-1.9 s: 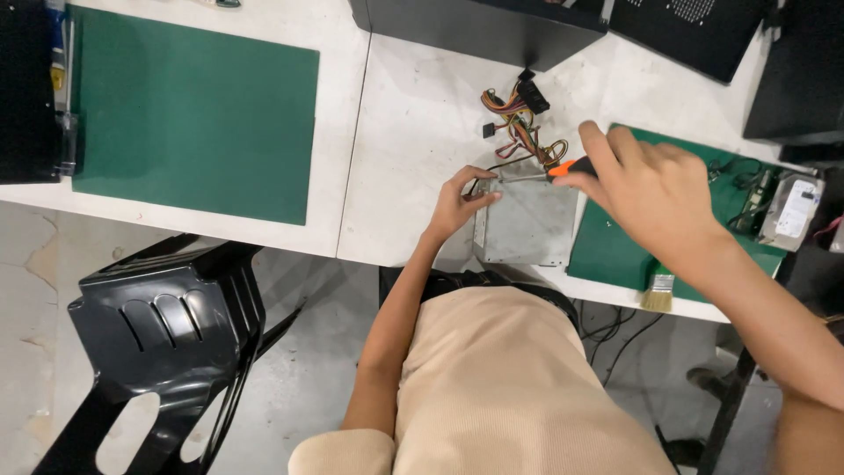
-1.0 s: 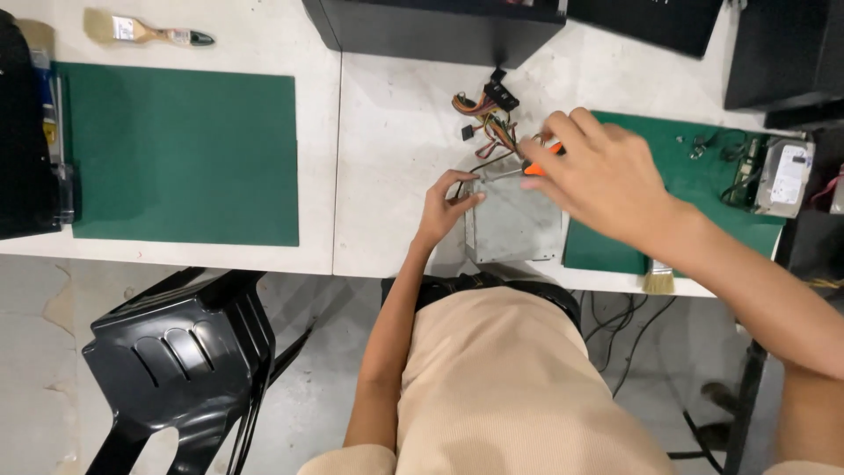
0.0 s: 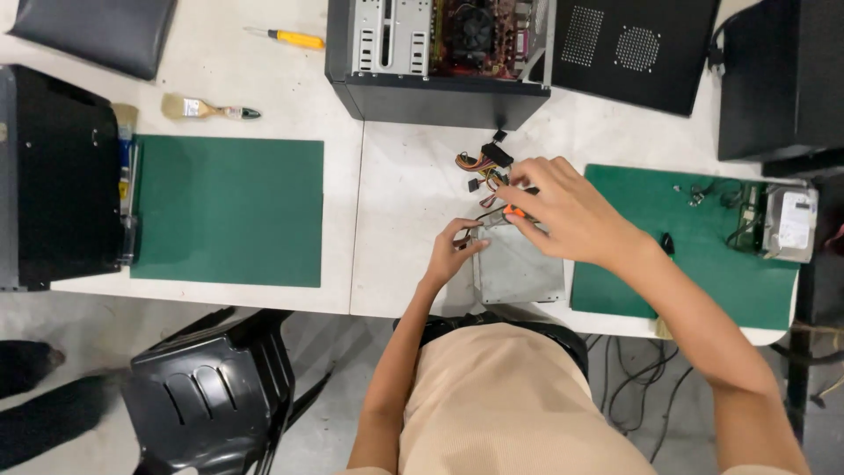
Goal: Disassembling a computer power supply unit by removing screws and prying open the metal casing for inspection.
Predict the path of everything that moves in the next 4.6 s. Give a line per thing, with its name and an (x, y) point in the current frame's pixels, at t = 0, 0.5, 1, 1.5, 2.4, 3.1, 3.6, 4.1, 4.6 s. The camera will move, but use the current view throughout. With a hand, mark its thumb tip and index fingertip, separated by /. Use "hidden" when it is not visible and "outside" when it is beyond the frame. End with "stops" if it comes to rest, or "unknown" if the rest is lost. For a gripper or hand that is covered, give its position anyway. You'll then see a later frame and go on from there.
orange and black screwdriver: (514, 211) (516, 214) (518, 216) (519, 218) (546, 210) (547, 218) (592, 239) (576, 244) (573, 275)
left hand: (488, 241)/(481, 223) (522, 233)/(510, 202) (504, 227)/(505, 212) (513, 236)/(504, 202) (513, 239)/(495, 220) (516, 240)/(492, 215) (518, 260)/(501, 241) (537, 237)/(519, 208) (512, 230)/(505, 210)
right hand: (509, 212)/(504, 196) (503, 200)/(513, 178) (490, 211)/(502, 213) (506, 230)/(523, 213) (558, 165)/(551, 190) (550, 178)/(572, 184) (591, 228)/(617, 217) (554, 248)/(574, 229) (561, 299)/(560, 290)

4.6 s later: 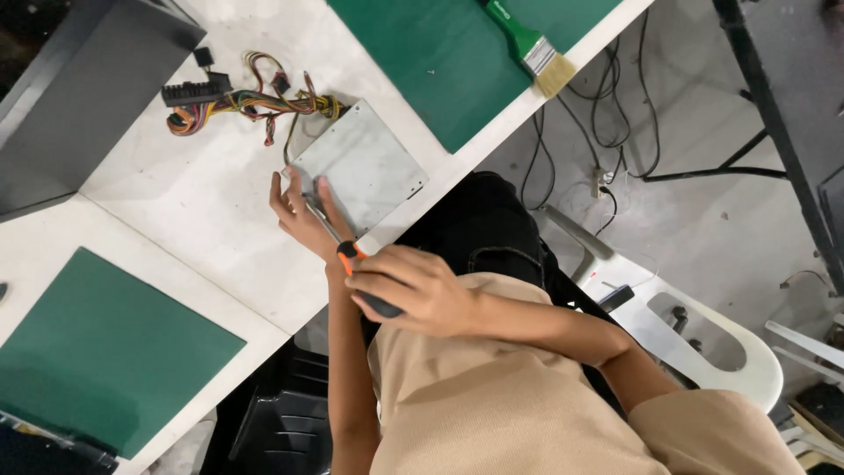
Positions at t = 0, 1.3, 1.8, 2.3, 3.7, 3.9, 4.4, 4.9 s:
orange and black screwdriver: (348, 255) (536, 107) (604, 131) (640, 176) (447, 191) (441, 193) (435, 217) (450, 190)
small metal screw: hidden hidden hidden hidden (263, 214) (257, 218) (251, 227) (249, 239)
left hand: (321, 177)/(291, 168) (460, 339)/(475, 320) (410, 84)/(426, 68) (409, 67)/(422, 56) (250, 225)/(253, 214) (249, 227)/(253, 218) (241, 234)/(247, 223) (239, 241)/(247, 229)
right hand: (354, 296)/(349, 284) (578, 101)/(589, 105) (651, 137)/(657, 142) (681, 190)/(689, 193) (525, 172)/(522, 174) (518, 175)/(515, 176) (516, 225)/(518, 190) (528, 166)/(520, 174)

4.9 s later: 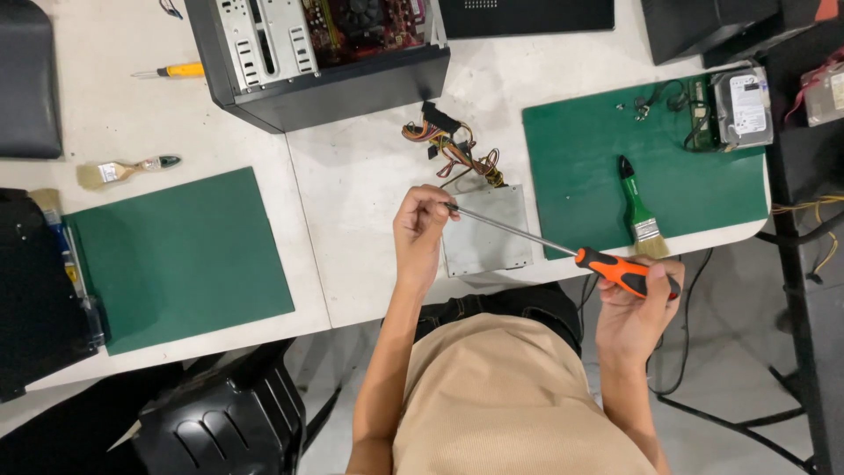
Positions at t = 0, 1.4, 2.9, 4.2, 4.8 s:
orange and black screwdriver: (585, 259) (635, 307) (588, 264) (597, 280) (619, 254)
small metal screw: (447, 206) (533, 256) (517, 256) hidden hidden
left hand: (445, 202)/(447, 200) (518, 269)/(527, 247) (520, 271)/(530, 248) (525, 265)/(533, 248) (527, 261)/(537, 243)
right hand: (662, 267)/(648, 273) (688, 316)/(690, 327) (609, 262)/(639, 256) (610, 288)/(631, 288) (648, 228)/(676, 241)

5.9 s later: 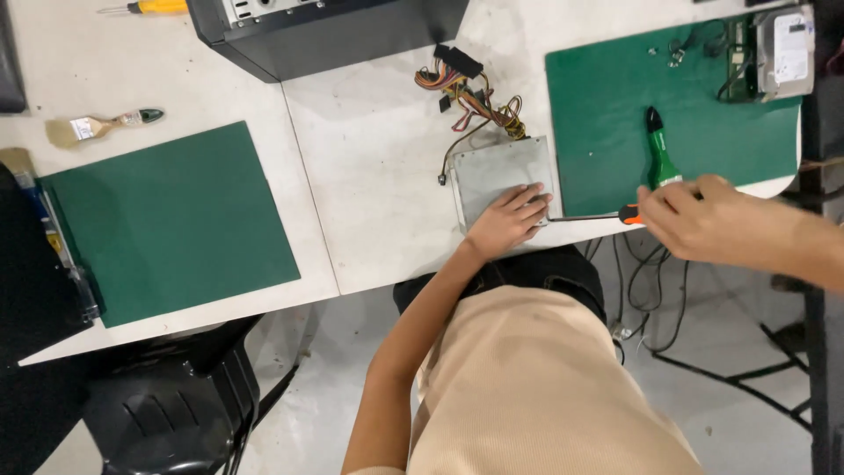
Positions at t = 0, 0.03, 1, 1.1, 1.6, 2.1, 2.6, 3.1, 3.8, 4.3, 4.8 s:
orange and black screwdriver: (630, 214) (631, 222) (624, 232) (633, 222) (634, 229) (634, 206) (644, 193) (627, 210) (606, 220) (634, 225) (647, 209)
right hand: (699, 193)/(700, 217) (687, 199)/(696, 221) (693, 221)/(676, 236) (676, 235)/(670, 231) (635, 244)/(678, 224) (658, 212)/(680, 219) (654, 207)/(681, 188) (638, 220)/(659, 215) (616, 229)/(637, 235) (684, 238)/(676, 242) (663, 225)/(681, 218)

